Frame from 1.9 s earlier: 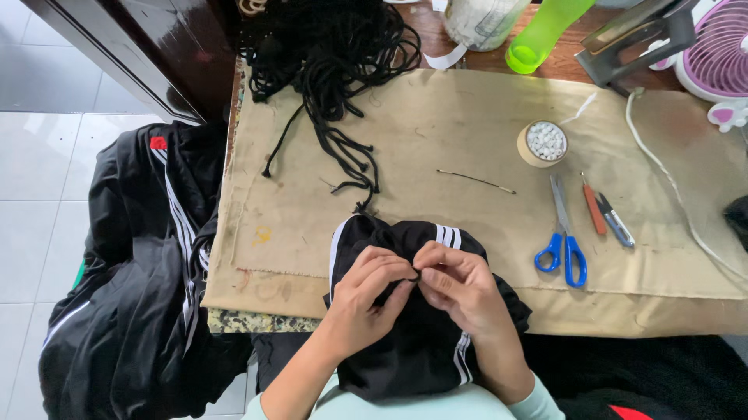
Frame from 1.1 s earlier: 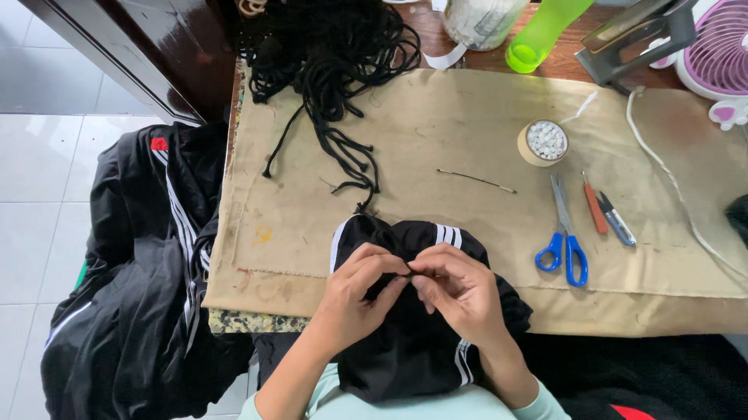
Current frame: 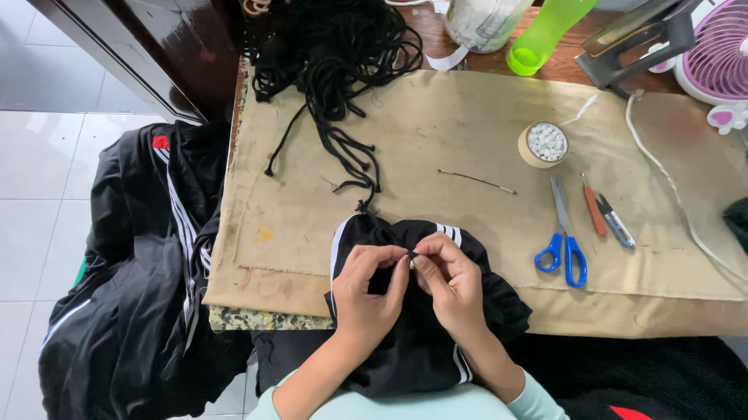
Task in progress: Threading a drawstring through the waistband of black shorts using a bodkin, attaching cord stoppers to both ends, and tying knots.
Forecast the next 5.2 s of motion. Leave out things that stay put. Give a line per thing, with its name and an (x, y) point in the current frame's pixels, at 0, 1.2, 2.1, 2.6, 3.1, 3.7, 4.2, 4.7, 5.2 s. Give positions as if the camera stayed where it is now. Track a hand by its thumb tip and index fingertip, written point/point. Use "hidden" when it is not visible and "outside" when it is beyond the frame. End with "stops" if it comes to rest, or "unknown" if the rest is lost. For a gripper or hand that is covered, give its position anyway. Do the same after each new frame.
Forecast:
black drawstring: (411, 255) (415, 253) (410, 256) (407, 253) (406, 255) (409, 259) (415, 268) (412, 296) (409, 324)
white cord stopper: (411, 265) (411, 263) hidden hidden (404, 251) hidden hidden hidden hidden
left hand: (403, 264)/(404, 266) (401, 257)/(409, 261) (406, 265)/(409, 267) (404, 262)/(408, 265) (402, 263)/(403, 261) (404, 268)/(409, 267) (404, 281)/(410, 288) (406, 299)/(409, 305) (380, 317)/(393, 335)
right hand: (418, 262)/(416, 265) (420, 256)/(417, 264) (416, 257)/(412, 259) (418, 262)/(415, 259) (418, 260)/(417, 266) (414, 267)/(415, 259) (430, 260)/(429, 266) (412, 311)/(413, 298) (424, 330)/(426, 325)

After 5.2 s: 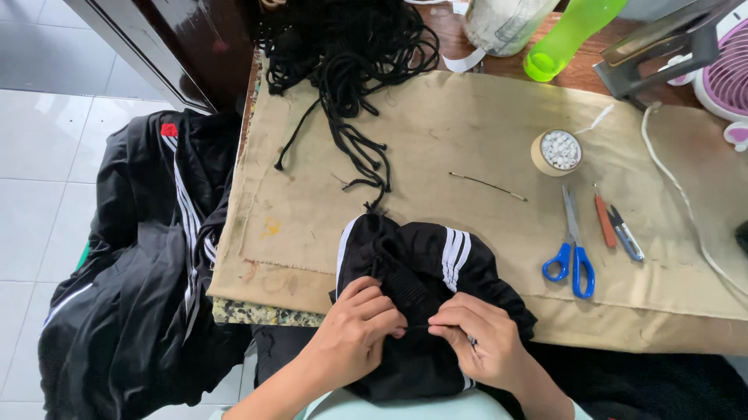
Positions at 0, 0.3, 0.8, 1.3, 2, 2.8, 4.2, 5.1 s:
black shorts with white stripes: (421, 310) (421, 310) (412, 308) (413, 308) (427, 299) (412, 297) stops
black drawstring: (417, 327) (418, 337) (359, 275) (380, 247) (295, 250) (313, 294) (407, 313) (425, 315)
white cord stopper: hidden hidden hidden hidden hidden (558, 147) (408, 317) (412, 320)
left hand: (387, 318)/(399, 337) (383, 330)/(394, 349) (320, 285)/(328, 278) (392, 260)/(367, 283) (250, 238)/(255, 226) (301, 281)/(293, 258) (416, 326)/(420, 323) (423, 333)/(415, 323)
right hand: (432, 333)/(434, 329) (439, 341)/(440, 343) (431, 308)/(436, 303) (417, 337)/(423, 331) (422, 328)/(427, 323) (552, 157)/(557, 143) (415, 323)/(412, 313) (437, 308)/(427, 314)

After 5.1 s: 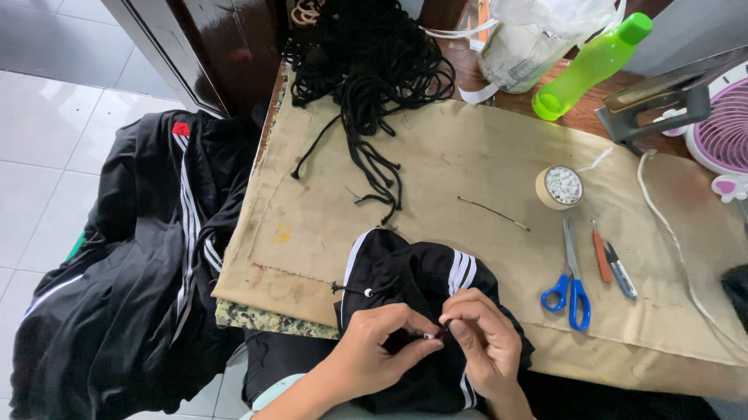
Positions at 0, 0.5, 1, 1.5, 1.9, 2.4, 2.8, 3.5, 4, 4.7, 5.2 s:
black drawstring: (441, 333) (434, 330) (438, 338) (430, 330) (433, 345) (433, 337) (443, 334) (447, 306) (444, 314) (433, 310) (427, 309)
white cord stopper: (429, 337) (410, 325) (419, 337) (407, 333) (414, 344) (416, 336) (424, 331) (436, 315) (420, 299) (423, 302) (425, 305)
left hand: (438, 351)/(432, 340) (423, 332)/(429, 327) (432, 349)/(441, 338) (424, 344)/(426, 340) (428, 356)/(433, 357) (431, 349)/(434, 346) (437, 339)/(442, 336) (447, 316)/(443, 315) (426, 307)/(422, 303) (423, 311)/(435, 312) (425, 307)/(421, 312)
right hand: (457, 326)/(445, 331) (453, 347)/(450, 355) (453, 347)/(429, 338) (444, 356)/(457, 344) (437, 347)/(442, 340) (446, 352)/(452, 343) (465, 338)/(460, 363) (457, 309)/(450, 319) (482, 299)/(472, 302) (436, 317)/(435, 329) (433, 319)/(436, 311)

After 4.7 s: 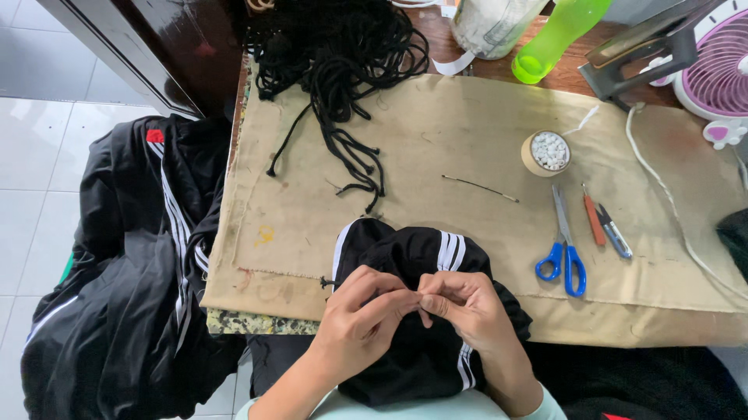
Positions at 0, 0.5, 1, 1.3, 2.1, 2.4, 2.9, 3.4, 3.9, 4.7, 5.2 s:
black drawstring: (416, 299) (409, 298) (409, 305) (408, 308) (410, 299) (398, 310) (392, 313) stops
white cord stopper: (405, 292) (407, 295) (400, 296) (401, 299) (406, 302) (396, 300) (386, 302) (383, 305) stops
thin metal bodkin: (480, 187) (480, 187) (480, 187) (480, 187) (480, 187) (480, 187) (474, 201) (432, 323) (429, 322) (433, 327) (434, 325)
left hand: (405, 302)/(416, 302) (407, 297)/(405, 302) (408, 309)/(402, 292) (410, 313)/(398, 304) (415, 317)/(400, 309) (406, 311)/(391, 307) (397, 312)/(381, 306) (392, 316)/(376, 309) (392, 320)/(378, 315) stops
right hand: (421, 305)/(421, 317) (417, 308)/(418, 301) (422, 310)/(418, 311) (419, 311)/(418, 311) (415, 310)/(420, 303) (465, 215)/(470, 204) (485, 215)/(485, 215) (459, 334)/(449, 331) (454, 335)/(444, 327) (464, 344)/(451, 338) (466, 343)/(453, 335)

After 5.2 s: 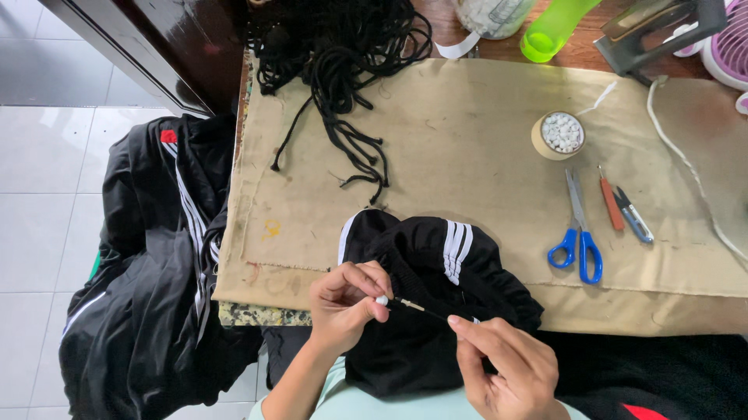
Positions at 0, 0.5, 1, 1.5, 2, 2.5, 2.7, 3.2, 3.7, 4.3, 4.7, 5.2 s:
black drawstring: (390, 304) (389, 306) (390, 309) (391, 312) (394, 316) (399, 311) (402, 311) (406, 310) (403, 296) (396, 297) (400, 303) (397, 305)
white cord stopper: (382, 300) (381, 301) (381, 303) (384, 306) (387, 309) (392, 302) (395, 303) (399, 302) (394, 287) (388, 289) (391, 294) (388, 297)
left hand: (392, 312)/(375, 305) (392, 313)/(376, 306) (386, 318)/(376, 306) (388, 322)/(379, 309) (390, 327)/(382, 312) (401, 318)/(397, 302) (404, 318)/(398, 307) (409, 317)/(403, 308) (400, 293)/(401, 293) (396, 297)/(393, 295) (399, 305)/(395, 302) (398, 313)/(393, 303)
right hand: (467, 332)/(454, 325) (464, 332)/(449, 326) (459, 334)/(449, 327) (458, 334)/(443, 329) (448, 330)/(441, 323) (445, 330)/(440, 326) (444, 330)/(440, 324) (440, 326)/(435, 322) (444, 318)/(435, 313) (455, 318)/(447, 316) (453, 322)/(443, 318) (439, 326)/(432, 322)

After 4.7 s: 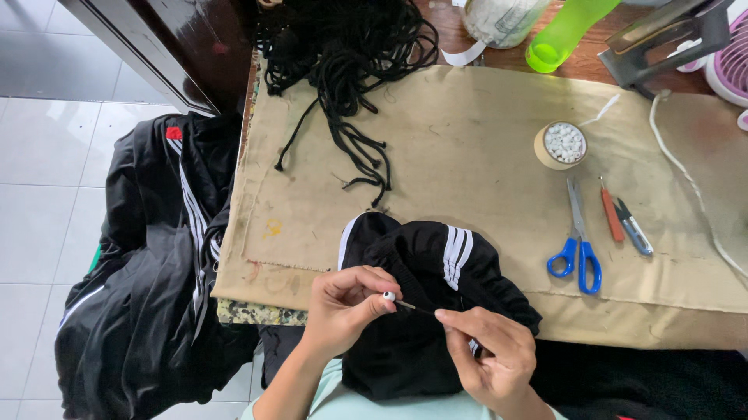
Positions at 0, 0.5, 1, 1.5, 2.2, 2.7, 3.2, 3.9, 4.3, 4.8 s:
black drawstring: (397, 306) (395, 308) (403, 313) (404, 313) (408, 311) (399, 310) (409, 305) (412, 299) (410, 291) (405, 300)
white cord stopper: (389, 296) (386, 300) (390, 304) (391, 299) (395, 304) (387, 297) (395, 290) (396, 283) (402, 279) (405, 291)
thin metal bodkin: (432, 314) (427, 316) (425, 316) (427, 315) (428, 315) (425, 313) (428, 311) (428, 308) (429, 296) (428, 300)
left hand: (396, 308)/(393, 305) (395, 316)/(391, 306) (400, 318)/(391, 312) (399, 312)/(400, 307) (405, 313)/(405, 313) (389, 306)/(401, 306) (397, 302)/(420, 298) (403, 293)/(422, 301) (406, 292)/(411, 266) (404, 302)/(404, 294)
right hand: (450, 326)/(440, 322) (436, 330)/(429, 326) (437, 331)/(426, 327) (436, 326)/(429, 321) (436, 327)/(428, 320) (434, 326)/(426, 319) (436, 323)/(427, 314) (437, 323)/(432, 313) (439, 316)/(432, 302) (436, 310)/(430, 298)

